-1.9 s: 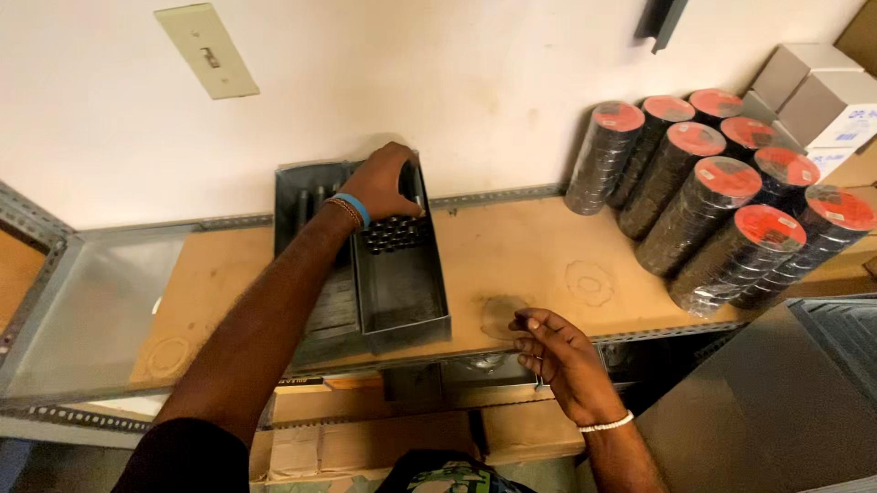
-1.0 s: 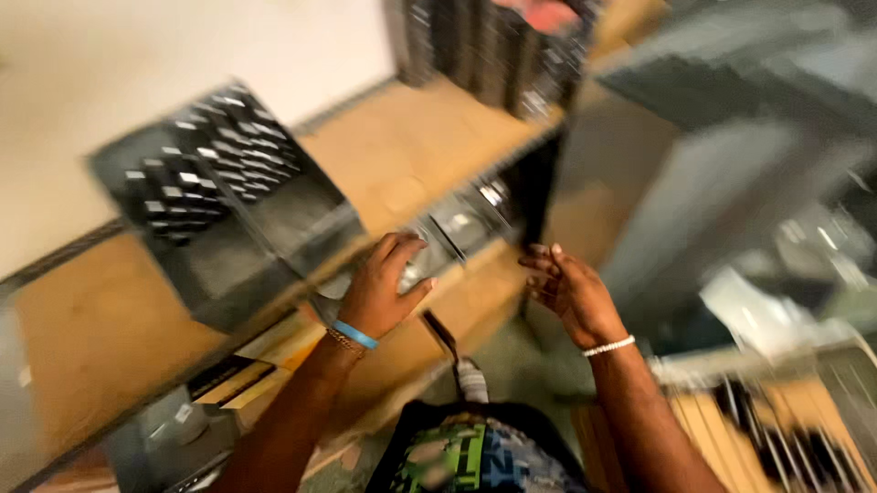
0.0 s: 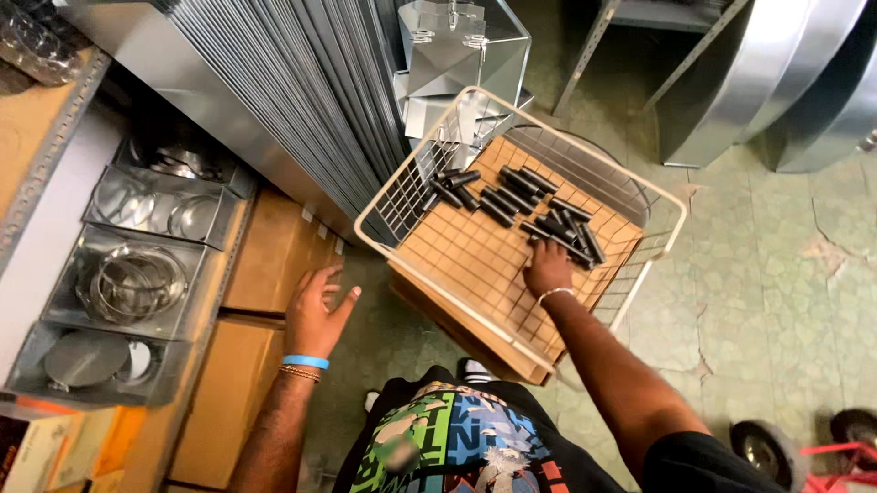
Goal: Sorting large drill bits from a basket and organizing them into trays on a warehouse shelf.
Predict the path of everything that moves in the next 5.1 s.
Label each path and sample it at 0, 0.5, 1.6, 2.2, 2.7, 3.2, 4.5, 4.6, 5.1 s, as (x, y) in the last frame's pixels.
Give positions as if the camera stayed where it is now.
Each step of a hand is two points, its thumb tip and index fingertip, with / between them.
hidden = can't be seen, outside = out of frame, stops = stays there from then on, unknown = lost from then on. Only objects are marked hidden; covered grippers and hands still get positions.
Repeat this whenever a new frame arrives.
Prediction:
black metal cylinder with silver ends: (540, 236) (529, 230) (242, 375) outside outside outside hidden hidden hidden
left hand: (357, 292)/(340, 270) (372, 307)/(352, 288) (289, 398)/(211, 336) outside outside outside (318, 306)/(297, 280) (341, 304)/(317, 279) (366, 302)/(341, 277)
right hand: (524, 270)/(537, 245) (531, 254)/(531, 240) (241, 339)/(234, 329) (102, 299)/(109, 297) (21, 230)/(22, 231) (7, 224)/(10, 228) (517, 263)/(534, 244) (533, 264)/(549, 251) (554, 266)/(555, 266)

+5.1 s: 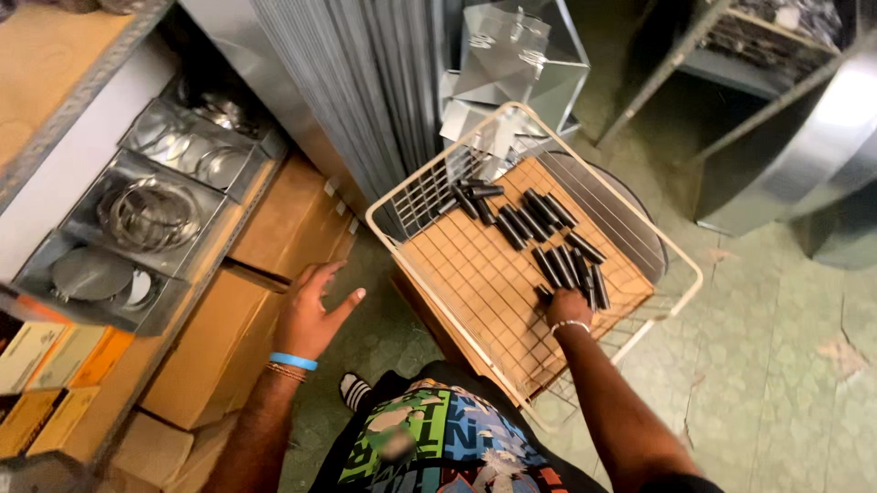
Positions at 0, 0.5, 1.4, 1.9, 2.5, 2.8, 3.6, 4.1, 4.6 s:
black metal cylinder with silver ends: (545, 296) (445, 246) (69, 305) outside outside hidden hidden hidden hidden
left hand: (361, 295)/(343, 265) (264, 295)/(210, 253) (99, 334)/(13, 276) outside outside outside (247, 255)/(222, 209) (363, 279)/(344, 241) (395, 285)/(374, 253)
right hand: (558, 301)/(560, 301) (440, 252)/(450, 242) (85, 302)/(92, 304) outside (25, 120)/(27, 123) (55, 94)/(64, 110) (426, 229)/(442, 230) (534, 281)/(555, 272) (525, 272)/(543, 258)

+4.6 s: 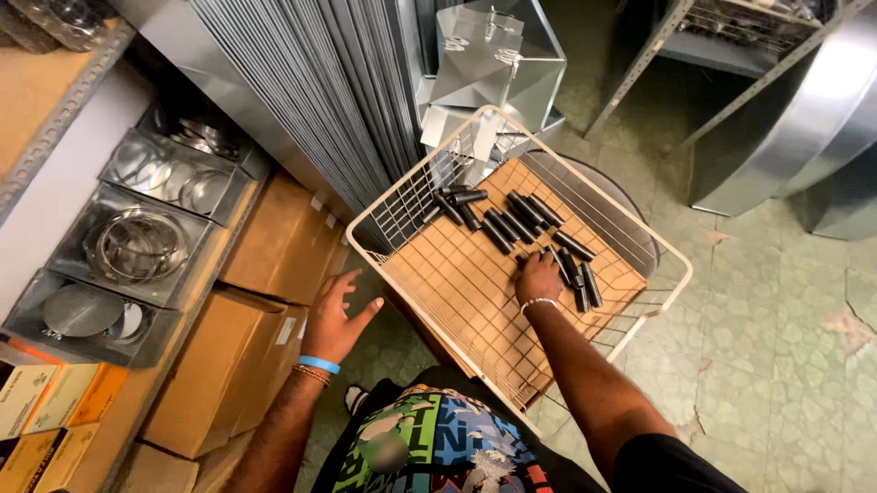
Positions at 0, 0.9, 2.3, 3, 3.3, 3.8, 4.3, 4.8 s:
black metal cylinder with silver ends: (528, 264) (395, 260) outside outside hidden hidden hidden hidden
left hand: (381, 304)/(358, 273) (282, 339)/(252, 285) outside outside outside (130, 287)/(103, 236) (312, 303)/(307, 258) (384, 298)/(378, 261)
right hand: (518, 276)/(535, 260) (422, 244)/(433, 233) outside outside outside/(9, 169) (248, 206)/(249, 216) (447, 250)/(455, 251) (537, 289)/(556, 277)

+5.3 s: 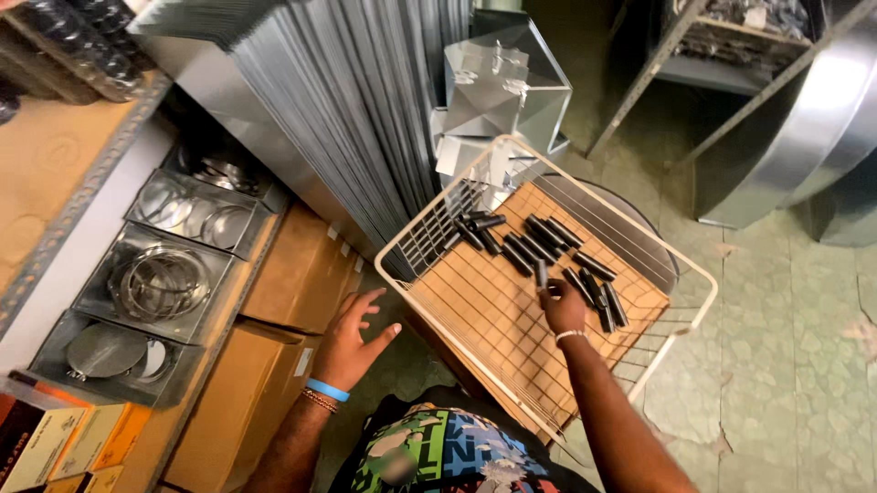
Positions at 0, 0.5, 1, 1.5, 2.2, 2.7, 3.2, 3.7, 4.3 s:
black metal cylinder with silver ends: (541, 277) (355, 308) (141, 417) outside outside hidden hidden hidden hidden
black metal cylinder with silver ends: hidden hidden hidden hidden hidden hidden hidden (570, 283) (553, 273)
left hand: (397, 329)/(384, 292) (330, 383)/(299, 317) (191, 429)/(116, 387) outside outside outside (235, 329)/(196, 280) (347, 350)/(323, 305) (366, 360)/(338, 326)
right hand: (539, 292)/(545, 282) (358, 313)/(359, 310) (170, 410)/(168, 408) (53, 324)/(56, 330) (58, 260)/(56, 265) (110, 241)/(120, 257) (379, 285)/(393, 276) (555, 309)/(583, 301) (559, 278)/(563, 267)

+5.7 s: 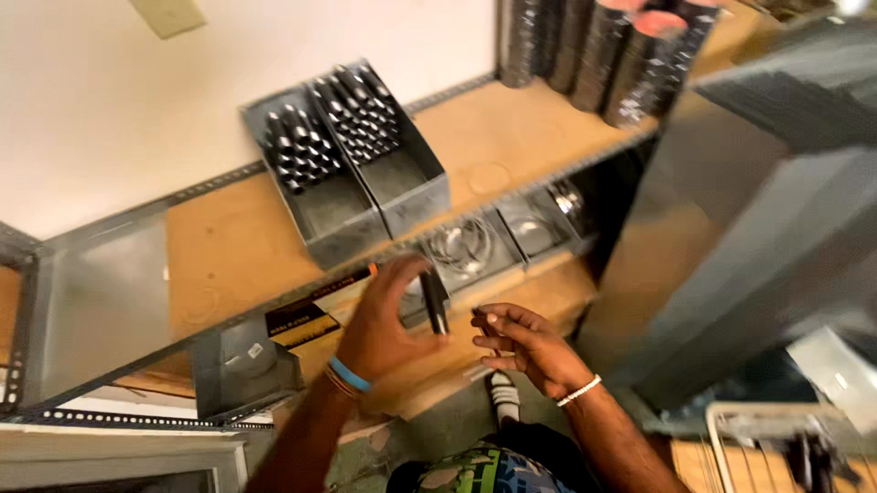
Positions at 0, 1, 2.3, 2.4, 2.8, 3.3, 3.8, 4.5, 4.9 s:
black metal cylinder with silver ends: (434, 300) (400, 173) hidden hidden hidden hidden hidden hidden (406, 155)
black metal cylinder with silver ends: hidden hidden outside outside outside outside outside (552, 399) (466, 289)
left hand: (453, 346)/(430, 265) (409, 199)/(400, 150) (555, 317)/(550, 303) (580, 347)/(575, 332) (643, 435)/(636, 414) outside/(670, 477) outside/(662, 469) (552, 447)/(556, 368) (479, 334)/(463, 267)
right hand: (488, 318)/(477, 314) (497, 182)/(489, 180) (648, 341)/(635, 336) (675, 382)/(669, 376) outside outside outside (550, 424)/(541, 411) (495, 317)/(480, 304)

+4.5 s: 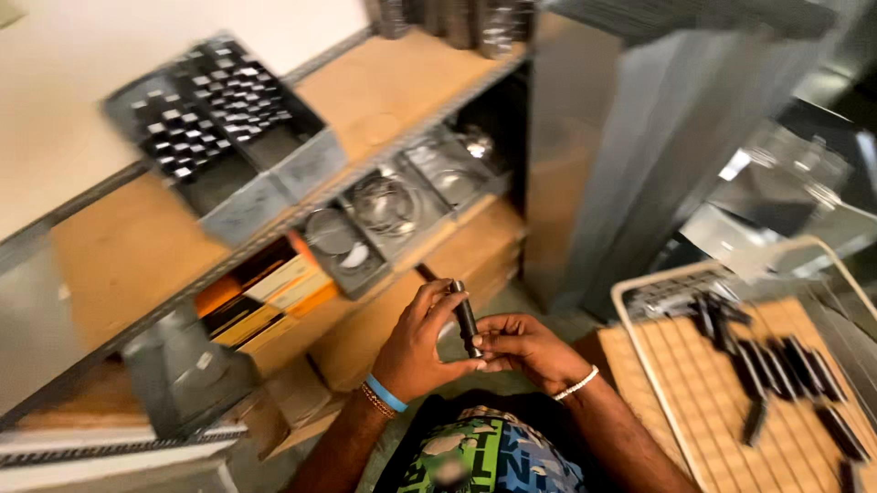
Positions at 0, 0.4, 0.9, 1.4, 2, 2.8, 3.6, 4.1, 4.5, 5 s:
black metal cylinder with silver ends: (465, 319) (359, 238) (281, 125) hidden hidden hidden hidden hidden hidden (274, 120)
black metal cylinder with silver ends: (752, 422) (752, 422) (752, 422) (752, 422) (752, 422) (752, 422) (734, 400) (700, 391) (528, 317) (408, 263)
left hand: (480, 364)/(469, 294) (393, 281)/(362, 222) (293, 156)/(269, 103) (290, 167)/(294, 113) (318, 114)/(311, 94) (523, 301)/(523, 278) (599, 374)/(597, 352) (577, 368)/(564, 328) (521, 363)/(516, 296) (432, 309)/(409, 244)
right hand: (478, 346)/(470, 338) (408, 263)/(396, 258) (407, 156)/(398, 159) (408, 135)/(401, 138) (429, 148)/(421, 154) (625, 345)/(641, 337) (713, 406)/(728, 414) (684, 397)/(684, 397) (525, 327)/(523, 329) (421, 282)/(421, 287)

